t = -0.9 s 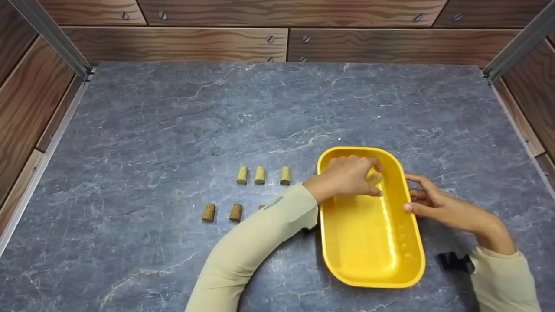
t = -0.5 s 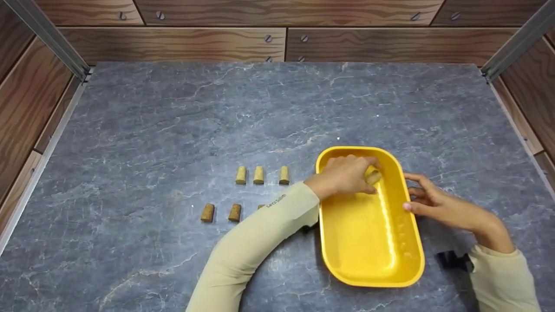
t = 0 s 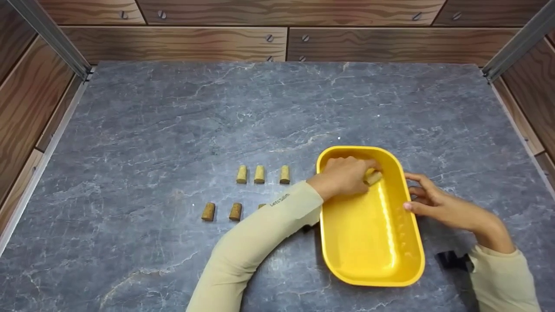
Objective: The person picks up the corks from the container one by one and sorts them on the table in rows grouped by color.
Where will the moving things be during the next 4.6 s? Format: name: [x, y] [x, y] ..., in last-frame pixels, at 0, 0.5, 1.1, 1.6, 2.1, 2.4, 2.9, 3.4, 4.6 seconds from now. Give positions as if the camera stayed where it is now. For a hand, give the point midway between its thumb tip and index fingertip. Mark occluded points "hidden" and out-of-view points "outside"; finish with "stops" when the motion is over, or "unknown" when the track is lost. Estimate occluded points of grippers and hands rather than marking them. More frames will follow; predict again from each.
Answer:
light beige cork: [374, 178] [374, 183] [374, 190] [371, 194] [375, 192] [374, 193] [378, 184] [341, 167] [213, 169]
left hand: [379, 182] [381, 187] [381, 195] [379, 197] [376, 197] [376, 196] [381, 190] [348, 174] [223, 173]

